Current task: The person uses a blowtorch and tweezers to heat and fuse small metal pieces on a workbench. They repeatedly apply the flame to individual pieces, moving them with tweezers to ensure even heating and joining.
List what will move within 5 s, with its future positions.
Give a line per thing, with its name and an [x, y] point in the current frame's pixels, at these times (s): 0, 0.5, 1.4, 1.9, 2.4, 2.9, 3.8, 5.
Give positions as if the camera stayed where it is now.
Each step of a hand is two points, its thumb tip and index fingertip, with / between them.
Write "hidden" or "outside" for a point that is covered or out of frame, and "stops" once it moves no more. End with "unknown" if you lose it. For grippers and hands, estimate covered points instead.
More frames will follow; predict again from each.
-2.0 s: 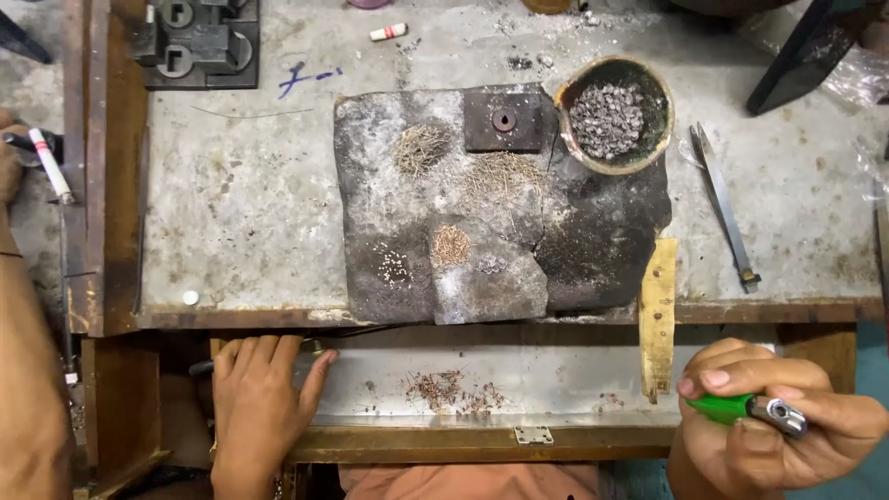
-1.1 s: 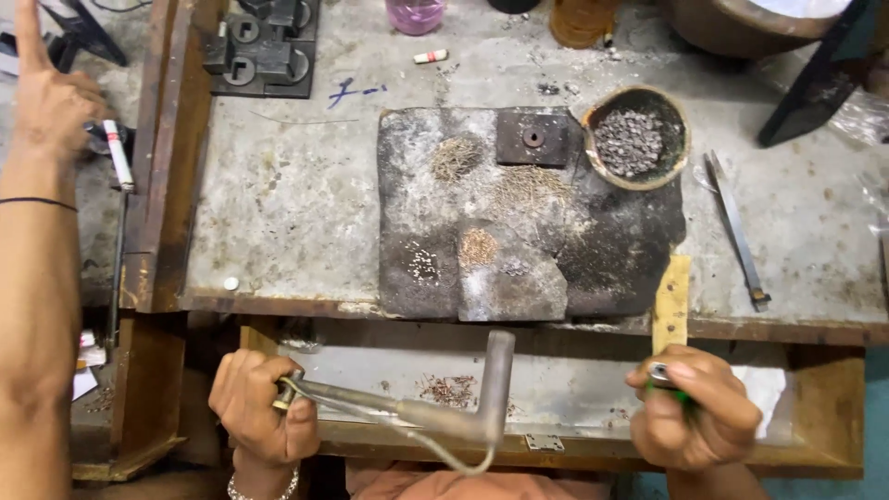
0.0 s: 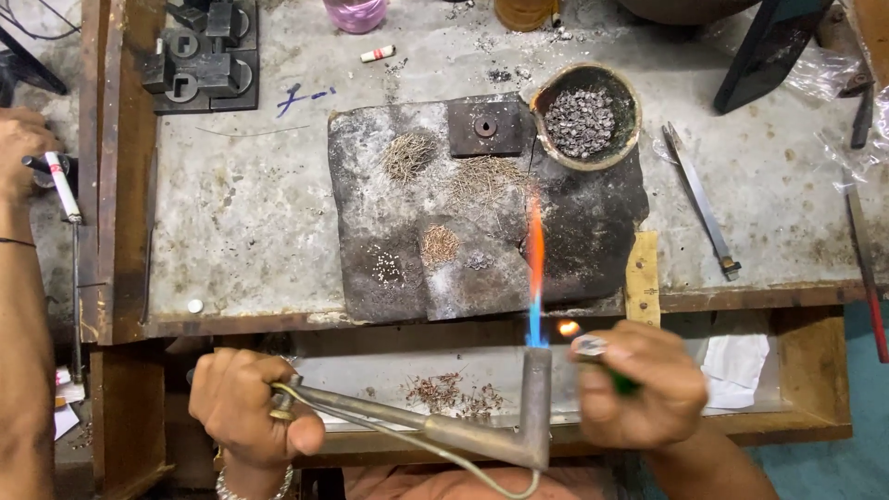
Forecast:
brass blowtorch: [417, 422] [333, 355] [211, 256] [266, 276] [246, 292] [287, 307] [345, 324] [364, 329]
green lighter: [606, 364] [785, 235] [772, 212] [772, 212] [772, 212] [772, 212] hidden hidden
steel tweezers: [700, 199] [700, 199] [715, 211] [738, 222] [809, 219] [598, 308] [532, 314] [548, 319]
left hand: [312, 441]/[286, 380] [216, 394]/[213, 348] [108, 359]/[140, 328] [132, 351]/[152, 324] [122, 349]/[142, 326] [156, 338]/[169, 319] [211, 335]/[196, 337] [231, 334]/[218, 330]
right hand: [601, 370]/[611, 342] [786, 236]/[800, 197] [756, 245]/[769, 240] [785, 241]/[768, 222] [858, 297]/[833, 291] [607, 331]/[644, 325] [535, 337]/[567, 332] [557, 347]/[595, 344]

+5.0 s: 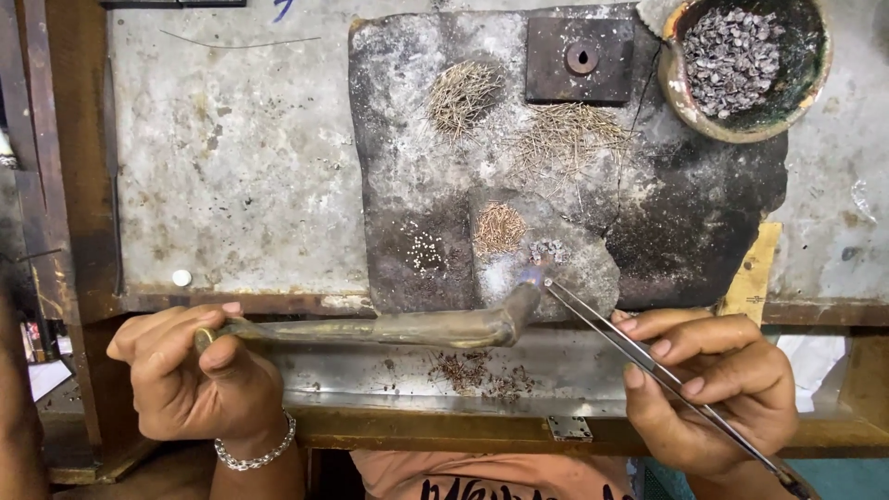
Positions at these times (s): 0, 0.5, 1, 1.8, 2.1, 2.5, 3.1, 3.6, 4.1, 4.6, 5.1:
brass blowtorch: [389, 329] [387, 325] [391, 297] [398, 326] [396, 325] [394, 326] [378, 326] [392, 326] [401, 326] [366, 325] [366, 326]
steel tweezers: [670, 385] [664, 383] [680, 388] [650, 373] [661, 382] [654, 371] [651, 374] [654, 372] [652, 373] [652, 363] [655, 365]
left hand: [219, 344]/[203, 328] [221, 347]/[225, 325] [188, 331]/[179, 300] [211, 325]/[206, 302] [208, 328]/[202, 305] [211, 330]/[203, 305] [194, 331]/[190, 311] [208, 331]/[196, 308] [212, 332]/[206, 306] [173, 333]/[167, 311] [179, 337]/[169, 309]
right hand: [637, 377]/[699, 390] [632, 377]/[692, 390] [652, 378]/[701, 383] [627, 381]/[673, 381] [635, 381]/[681, 386] [634, 378]/[683, 383] [631, 383]/[682, 386] [631, 383]/[682, 386] [628, 386]/[683, 387] [633, 376]/[686, 379] [636, 380]/[692, 387]

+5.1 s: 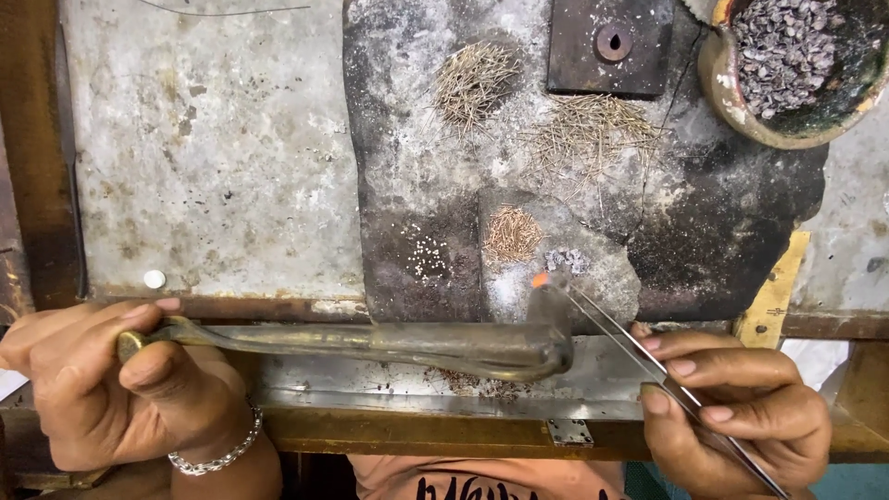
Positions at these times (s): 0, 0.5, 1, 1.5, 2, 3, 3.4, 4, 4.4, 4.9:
brass blowtorch: [364, 340] [409, 341] [417, 337] [398, 335] [361, 324] [432, 336] [388, 328] [371, 332] [378, 336] [388, 337]
steel tweezers: [676, 387] [677, 403] [678, 414] [674, 405] [658, 386] [681, 405] [674, 397] [664, 384] [690, 401] [683, 397]
left hand: [149, 365]/[139, 323] [205, 354]/[198, 313] [209, 346]/[207, 318] [187, 354]/[177, 321] [151, 349]/[139, 323] [232, 341]/[221, 314] [178, 350]/[173, 317] [159, 357]/[146, 315] [175, 361]/[156, 324] [185, 357]/[176, 324]
right hand: [655, 402]/[718, 415] [650, 410]/[713, 427] [651, 419]/[713, 436] [657, 417]/[718, 430] [632, 395]/[691, 400] [658, 412]/[724, 434] [658, 403]/[724, 424] [625, 397]/[667, 430] [682, 414]/[744, 441] [669, 410]/[730, 443]

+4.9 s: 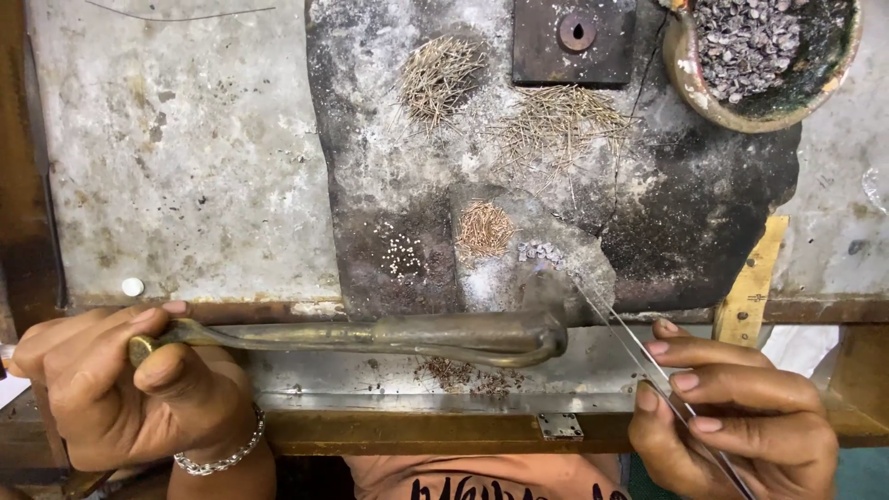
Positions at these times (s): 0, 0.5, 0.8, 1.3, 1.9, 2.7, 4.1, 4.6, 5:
brass blowtorch: [368, 336] [390, 345] [413, 342] [415, 338] [368, 342] [300, 322] [267, 310] [277, 307] [276, 304]
steel tweezers: [664, 387] [653, 403] [664, 408] [662, 401] [669, 382] [634, 390] [716, 311] [775, 335] [769, 360]
left hand: [158, 363]/[153, 330] [171, 364]/[171, 332] [209, 354]/[207, 316] [209, 349]/[206, 321] [154, 368]/[156, 332] [36, 383]/[57, 345] outside/[27, 352] [25, 386]/[53, 343] [34, 380]/[58, 343]
right hand: [651, 400]/[710, 432] [637, 413]/[679, 447] [645, 418]/[696, 448] [645, 413]/[698, 446] [649, 394]/[698, 416] [614, 408]/[671, 406] [701, 299]/[759, 343] [755, 334]/[826, 328] [751, 392]/[798, 386]

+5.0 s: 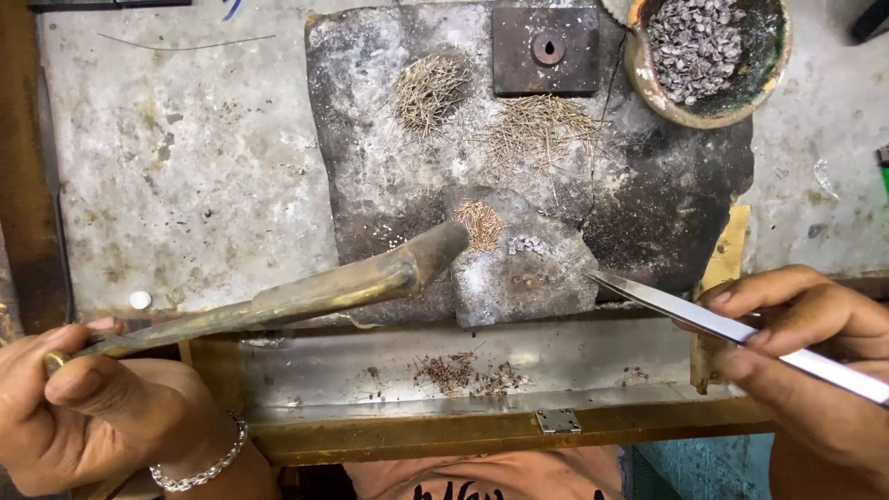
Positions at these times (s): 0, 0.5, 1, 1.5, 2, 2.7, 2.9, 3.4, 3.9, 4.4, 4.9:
brass blowtorch: [278, 307] [281, 309] [282, 309] [331, 335] [365, 351] [376, 348] [371, 348] [359, 344] [379, 347] [378, 345] [384, 343]
steel tweezers: [739, 333] [735, 280] [742, 264] [687, 345] [673, 343] [654, 347] [655, 350] stops
left hand: [54, 379]/[70, 350] [65, 377]/[74, 347] [67, 374]/[78, 344] [116, 375]/[106, 350] [165, 377]/[167, 357] [184, 370]/[185, 341] [179, 371]/[181, 341] [163, 369]/[166, 346] [170, 357]/[187, 334] [173, 359]/[185, 331] [189, 357]/[195, 330]
right hand: [726, 365]/[766, 355] [742, 279]/[785, 285] [728, 267]/[792, 273] [677, 357]/[717, 356] [659, 358]/[699, 355] [646, 368]/[685, 366] [647, 370]/[685, 368] [651, 383]/[683, 371] [647, 377]/[688, 371] [648, 375]/[680, 371] [646, 376]/[681, 370]

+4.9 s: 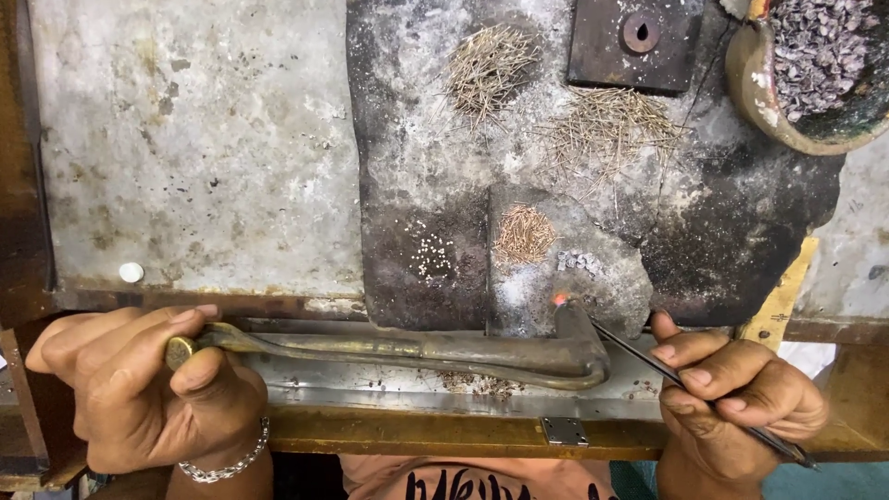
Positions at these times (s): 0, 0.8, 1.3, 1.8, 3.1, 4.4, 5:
brass blowtorch: [408, 350] [411, 350] [401, 349] [359, 346] [327, 323] [318, 312] [387, 337]
steel tweezers: [697, 390] [696, 390] [698, 391] [687, 387] [639, 413] [794, 352] [767, 388]
left hand: [193, 358]/[198, 318] [191, 358]/[197, 319] [179, 351]/[188, 311] [136, 370]/[142, 328] [79, 374]/[84, 329] [91, 365]/[106, 336] [178, 367]/[175, 334]
right hand: [682, 409]/[725, 410] [687, 418]/[729, 412] [686, 420]/[727, 410] [672, 409]/[725, 412] [608, 419]/[653, 428] [797, 349]/[844, 360] [762, 402]/[799, 414]

